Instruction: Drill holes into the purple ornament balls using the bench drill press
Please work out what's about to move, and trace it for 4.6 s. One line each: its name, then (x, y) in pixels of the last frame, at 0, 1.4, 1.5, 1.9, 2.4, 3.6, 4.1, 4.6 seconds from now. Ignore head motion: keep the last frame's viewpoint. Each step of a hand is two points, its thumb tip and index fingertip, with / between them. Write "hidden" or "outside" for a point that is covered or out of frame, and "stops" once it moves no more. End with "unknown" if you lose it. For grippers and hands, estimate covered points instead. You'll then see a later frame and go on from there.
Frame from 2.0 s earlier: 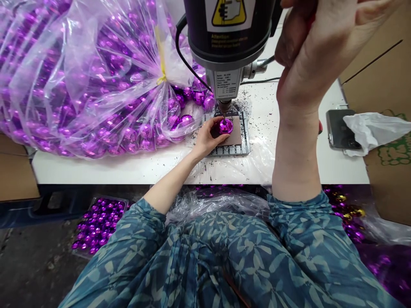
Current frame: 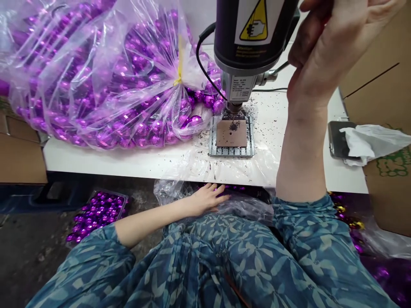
purple ornament ball: (195, 121) (224, 123) (225, 123) (231, 128) (233, 129) (232, 129) (224, 196) hidden
drill press feed lever: (282, 68) (283, 67) (283, 68) (283, 69) (281, 74) (279, 76) (281, 69) (281, 69)
left hand: (221, 204)/(230, 197) (227, 127)/(221, 118) (228, 128)/(222, 118) (233, 136)/(227, 122) (236, 138)/(231, 122) (236, 138)/(230, 122) (226, 209)/(235, 198) (204, 113)/(205, 108)
right hand: outside/(309, 12) outside/(304, 17) outside/(304, 19) outside/(310, 21) (336, 2)/(286, 47) (328, 29)/(284, 66) outside/(307, 26) outside/(311, 19)

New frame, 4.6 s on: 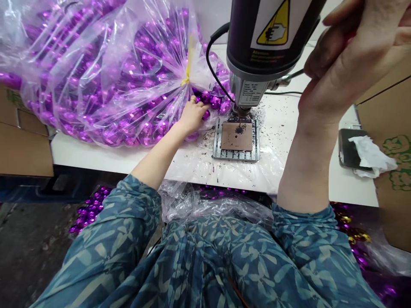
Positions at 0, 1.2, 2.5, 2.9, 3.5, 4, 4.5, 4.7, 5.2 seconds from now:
purple ornament ball: (205, 114) (222, 129) (359, 242) hidden hidden hidden hidden hidden hidden
purple ornament ball: hidden hidden hidden hidden hidden hidden (202, 97) (209, 103) (220, 125)
drill press feed lever: (297, 74) (301, 76) hidden hidden hidden (314, 69) (308, 69) (304, 72) (302, 75)
left hand: (210, 114)/(211, 110) (215, 121)/(223, 119) (362, 240)/(353, 231) outside/(410, 259) (239, 157)/(233, 158) (205, 108)/(208, 101) (208, 100)/(208, 86) (206, 96)/(205, 92) (223, 122)/(213, 118)

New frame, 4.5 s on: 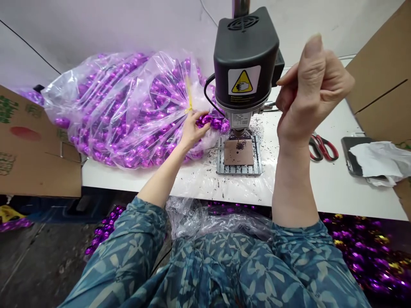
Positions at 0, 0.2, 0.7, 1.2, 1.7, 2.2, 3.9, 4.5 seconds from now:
purple ornament ball: (203, 121) (209, 127) (221, 144) (232, 145) (239, 148) (238, 149) (240, 183) hidden
left hand: (209, 123)/(208, 113) (206, 121)/(205, 118) (222, 142)/(214, 138) (235, 150)/(228, 140) (242, 156)/(236, 143) (243, 157)/(235, 144) (242, 196)/(244, 181) (206, 137)/(213, 132)
right hand: (322, 35)/(281, 86) (321, 34)/(281, 85) (314, 46)/(279, 84) (314, 53)/(279, 82) (312, 55)/(279, 81) (309, 79)/(282, 77) (311, 33)/(293, 72) (313, 38)/(283, 66)

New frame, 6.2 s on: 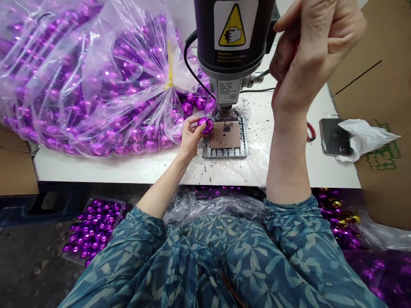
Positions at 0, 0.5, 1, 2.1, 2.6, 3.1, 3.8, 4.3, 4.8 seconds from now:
purple ornament ball: (205, 126) (220, 127) (226, 130) (226, 130) (221, 163) hidden hidden hidden hidden
purple ornament ball: (187, 109) (187, 109) (187, 109) (187, 109) (187, 109) (187, 109) (191, 100) (210, 128) (221, 126)
drill press feed lever: (266, 73) (266, 73) (266, 73) (261, 85) (265, 70) (265, 70) (263, 69) (264, 71) (265, 74)
left hand: (207, 123)/(201, 118) (223, 130)/(216, 120) (230, 138)/(224, 124) (230, 137)/(223, 125) (226, 173)/(225, 158) (211, 204)/(212, 197) (196, 100)/(192, 94) (210, 130)/(204, 121) (221, 132)/(217, 120)
right hand: outside/(276, 25) outside/(277, 27) outside/(272, 32) (286, 95)/(261, 109) (307, 12)/(294, 36) outside/(285, 19) outside/(278, 7) outside/(281, 16) outside/(273, 29)

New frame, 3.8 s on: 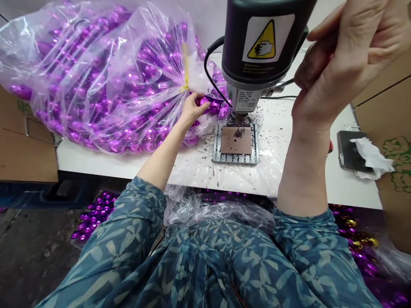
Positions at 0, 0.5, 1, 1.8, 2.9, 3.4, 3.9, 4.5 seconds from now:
purple ornament ball: (204, 104) (221, 134) (233, 132) (237, 136) (238, 136) (231, 166) hidden hidden
drill press feed lever: (288, 82) (287, 83) (288, 86) (288, 86) (282, 99) (287, 83) stops
left hand: (209, 105)/(206, 99) (222, 136)/(216, 125) (232, 138)/(228, 126) (241, 144)/(234, 131) (241, 144)/(234, 131) (235, 175)/(230, 159) (219, 207)/(222, 201) (201, 126)/(201, 123)
right hand: outside/(312, 23) outside/(313, 31) outside/(304, 44) (361, 1)/(304, 49) (308, 114)/(289, 105) (339, 35)/(325, 59) (346, 11)/(329, 48) (372, 3)/(322, 12)

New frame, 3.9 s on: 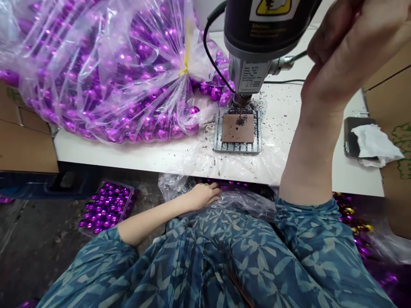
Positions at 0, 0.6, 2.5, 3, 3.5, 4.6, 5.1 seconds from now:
purple ornament ball: (193, 111) hidden (232, 120) (239, 123) (241, 123) (240, 124) (230, 182)
drill press feed lever: (300, 56) (303, 52) (306, 55) (307, 55) (302, 59) (292, 78) (296, 67)
left hand: (220, 195)/(223, 190) (201, 113)/(201, 111) (233, 123)/(230, 111) (241, 131)/(237, 114) (242, 132)/(238, 116) (243, 131)/(236, 119) (233, 189)/(234, 173)

